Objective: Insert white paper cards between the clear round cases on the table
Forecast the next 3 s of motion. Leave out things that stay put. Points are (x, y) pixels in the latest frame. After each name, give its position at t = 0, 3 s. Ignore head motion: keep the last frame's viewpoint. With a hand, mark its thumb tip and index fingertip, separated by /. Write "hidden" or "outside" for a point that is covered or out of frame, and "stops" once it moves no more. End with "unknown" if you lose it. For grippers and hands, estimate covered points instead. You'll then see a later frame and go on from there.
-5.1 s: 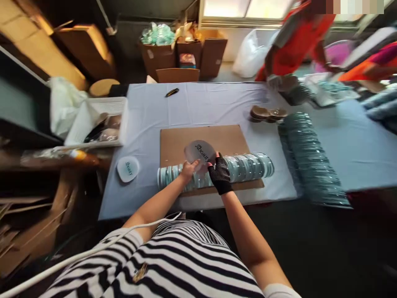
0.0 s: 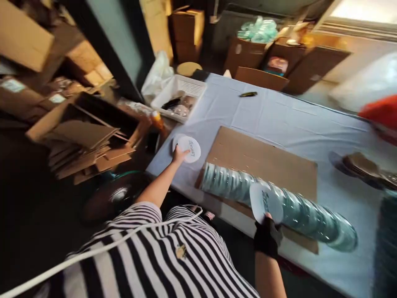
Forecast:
stack of white printed paper cards: (188, 149) (176, 150)
left hand: (188, 149)/(182, 144) (207, 166)/(207, 162)
right hand: (262, 209)/(261, 209) (205, 192)/(204, 196)

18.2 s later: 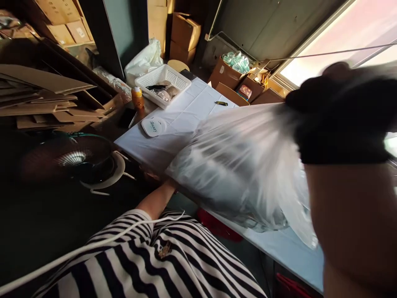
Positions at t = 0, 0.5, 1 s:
large translucent plastic bag: hidden (249, 155) (255, 172)

